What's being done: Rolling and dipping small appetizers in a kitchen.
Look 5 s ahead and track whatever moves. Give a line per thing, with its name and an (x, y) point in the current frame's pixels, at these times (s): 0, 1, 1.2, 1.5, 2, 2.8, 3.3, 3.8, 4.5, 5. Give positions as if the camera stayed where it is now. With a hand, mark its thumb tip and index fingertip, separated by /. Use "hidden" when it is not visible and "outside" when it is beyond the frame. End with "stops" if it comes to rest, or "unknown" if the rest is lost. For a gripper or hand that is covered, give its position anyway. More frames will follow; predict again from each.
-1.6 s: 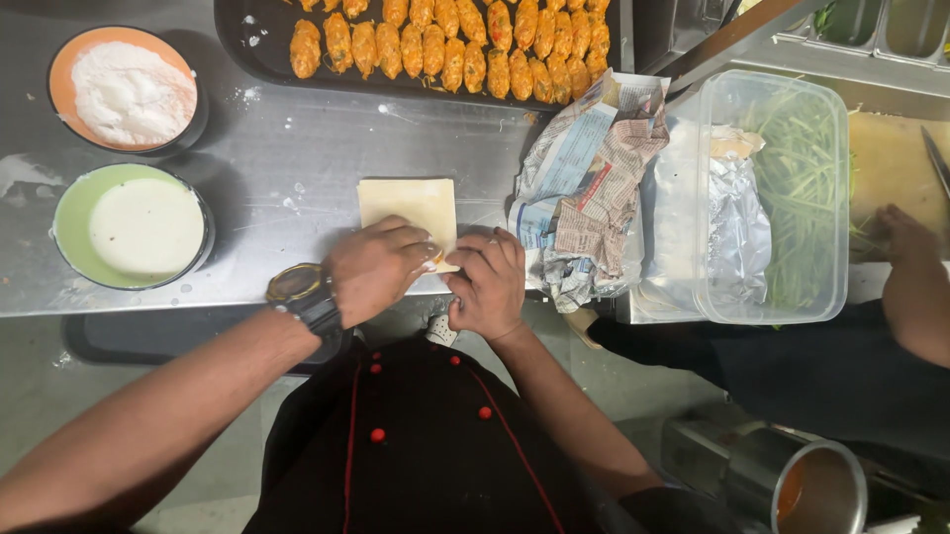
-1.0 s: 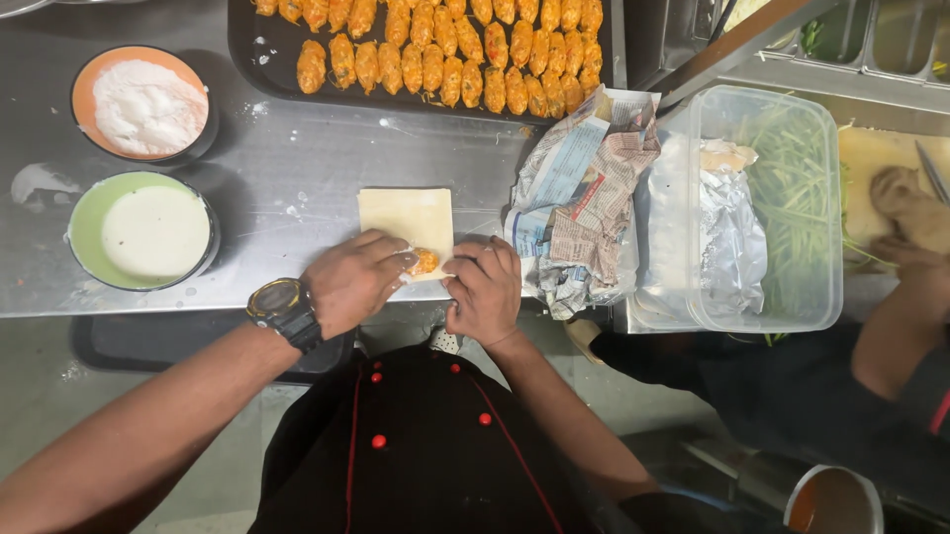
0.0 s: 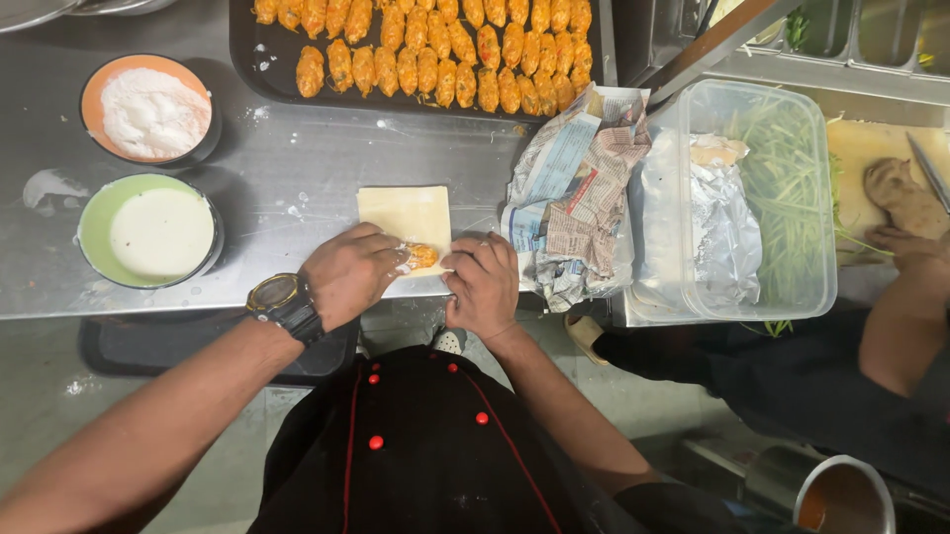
left hand: (395, 271)/(408, 254) (360, 266)/(367, 247) (365, 281)/(370, 259) (364, 290)/(365, 269) (381, 295)/(378, 269) (399, 291)/(405, 266) (394, 289)/(391, 268) (398, 292)/(398, 272) (396, 281)/(397, 261) (400, 290)/(406, 269)

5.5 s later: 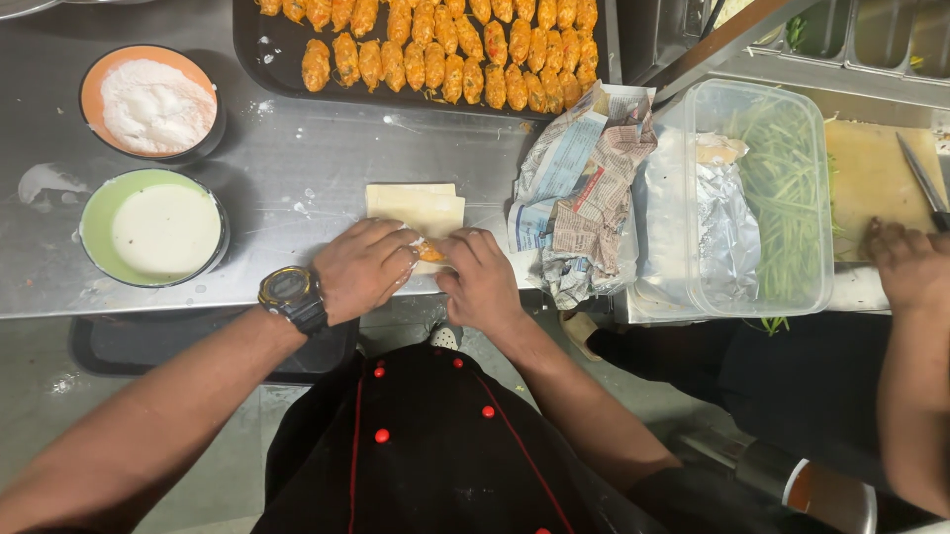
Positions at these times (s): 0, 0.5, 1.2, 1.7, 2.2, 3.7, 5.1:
spring roll wrapper with orange filling: (422, 233) (415, 233) (413, 219) (417, 223) (417, 221) (377, 163) (172, 248)
left hand: (408, 273)/(408, 258) (406, 256)/(410, 243) (407, 260)/(416, 235) (410, 260)/(411, 235) (411, 254)/(409, 229) (393, 183)/(391, 161) (200, 254)/(185, 224)
right hand: (442, 276)/(438, 244) (435, 261)/(433, 244) (445, 255)/(430, 236) (436, 252)/(428, 235) (435, 246)/(424, 229) (489, 197)/(489, 177) (225, 263)/(186, 249)

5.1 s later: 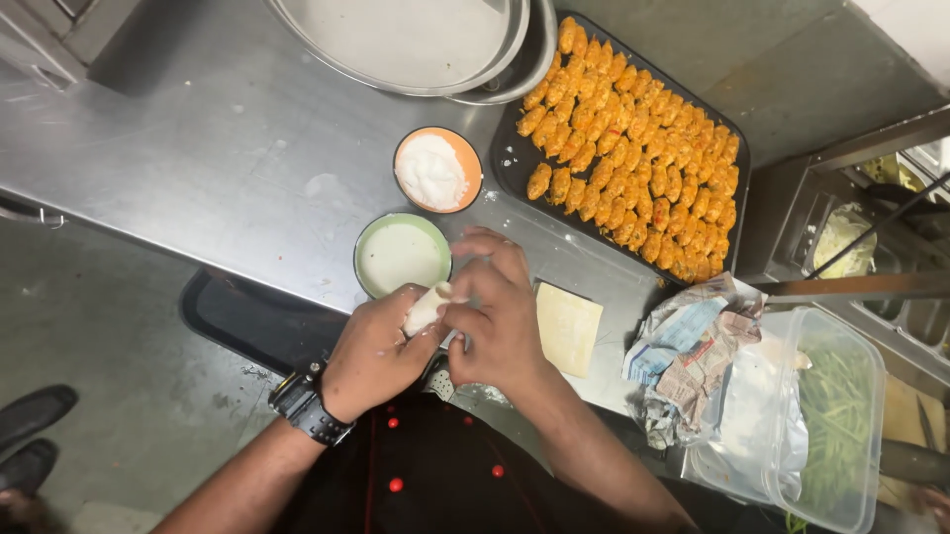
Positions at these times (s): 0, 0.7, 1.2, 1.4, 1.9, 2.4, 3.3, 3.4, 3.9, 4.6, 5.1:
spring roll wrapper with orange filling: (426, 309) (446, 316) (411, 324) (397, 324) (420, 306) (440, 284) (419, 302) (414, 302) (416, 307) (438, 335) (441, 332)
left hand: (436, 318)/(433, 292) (459, 322)/(448, 305) (445, 329)/(429, 312) (429, 328)/(422, 315) (442, 311)/(430, 295) (460, 292)/(454, 273) (437, 309)/(431, 286) (434, 311)/(430, 283) (427, 315)/(433, 287) (441, 336)/(459, 313) (448, 344)/(463, 320)
right hand: (458, 336)/(453, 321) (474, 360)/(471, 343) (484, 342)/(473, 321) (465, 352)/(436, 298) (472, 347)/(460, 336) (491, 332)/(485, 312) (466, 345)/(445, 296) (465, 344)/(443, 298) (471, 350)/(467, 333) (472, 329)/(457, 315) (478, 330)/(459, 315)

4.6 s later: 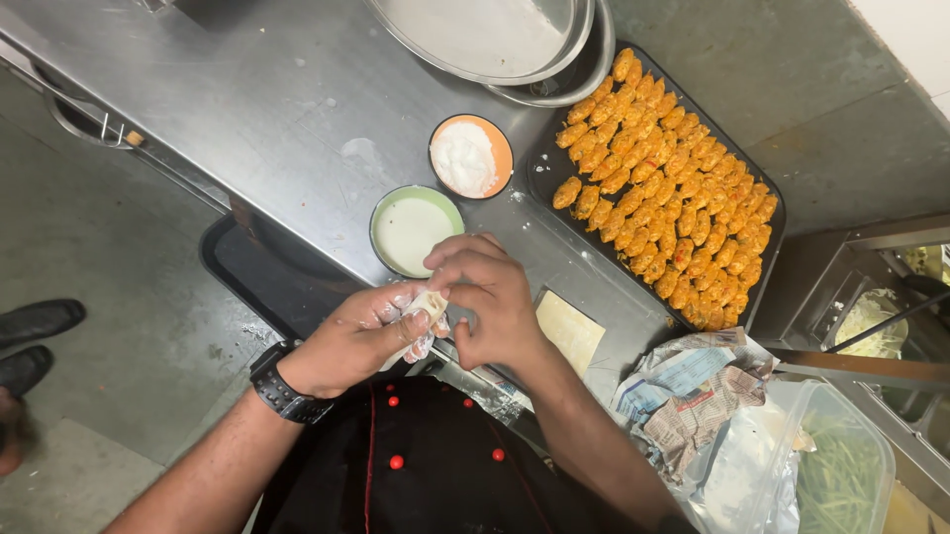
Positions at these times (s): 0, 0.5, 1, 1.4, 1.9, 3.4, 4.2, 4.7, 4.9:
spring roll wrapper with orange filling: (423, 313) (427, 311) (423, 297) (424, 297) (424, 300) (374, 275) (420, 291) (428, 300) (431, 304)
left hand: (425, 315)/(452, 299) (430, 325)/(453, 308) (437, 310)/(448, 284) (435, 307)/(440, 275) (434, 307)/(440, 274) (399, 289)/(397, 271) (431, 312)/(430, 284) (461, 274)/(463, 234) (460, 278)/(466, 237)
right hand: (458, 317)/(447, 297) (465, 321)/(447, 297) (462, 332)/(452, 305) (457, 345)/(459, 326) (464, 340)/(464, 320) (460, 340)/(448, 292) (464, 323)/(468, 307) unknown

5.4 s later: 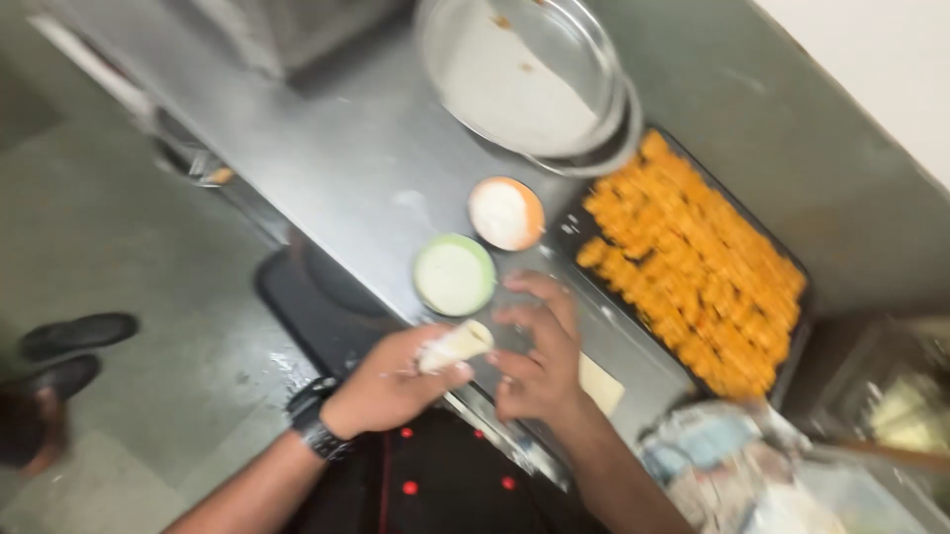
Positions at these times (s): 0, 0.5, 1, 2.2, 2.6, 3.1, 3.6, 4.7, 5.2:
spring roll wrapper with orange filling: (454, 346) (457, 341) (447, 346) (438, 333) (429, 336) (424, 336) (427, 339) (433, 339) (434, 325)
left hand: (471, 384)/(486, 358) (473, 359)/(478, 327) (460, 366)/(466, 341) (439, 345)/(451, 324) (434, 345)/(446, 328) (427, 348)/(438, 327) (423, 336)/(440, 315) (448, 350)/(449, 324) (446, 326)/(449, 309)
right hand: (491, 364)/(498, 354) (469, 401)/(481, 397) (477, 399)/(478, 374) (474, 423)/(480, 369) (461, 390)/(455, 366) (474, 376)/(446, 331) (467, 370)/(475, 354) (472, 358)/(465, 329) (464, 354)/(463, 340)

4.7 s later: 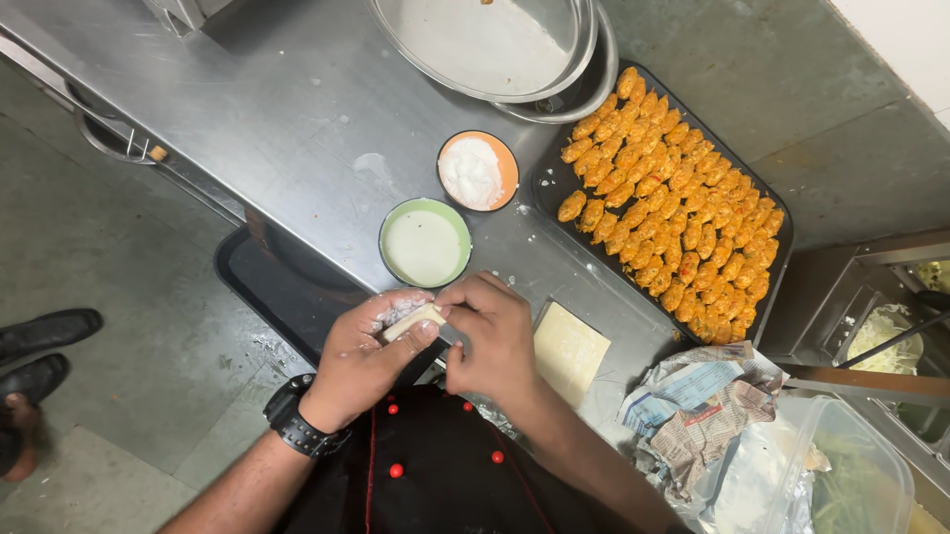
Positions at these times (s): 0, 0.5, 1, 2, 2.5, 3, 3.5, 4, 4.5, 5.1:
spring roll wrapper with orange filling: (413, 322) (413, 307) (419, 311) (455, 157) (582, 298) (687, 414) (780, 518) (760, 484) hidden hidden
left hand: (430, 331)/(430, 303) (426, 307)/(429, 287) (423, 290)/(437, 280) (464, 175)/(473, 138) (452, 168)/(477, 155) unknown
right hand: (456, 340)/(446, 311) (447, 336)/(444, 322) (461, 321)/(459, 303) (510, 444)/(521, 424) (511, 436)/(526, 425) outside outside outside outside outside

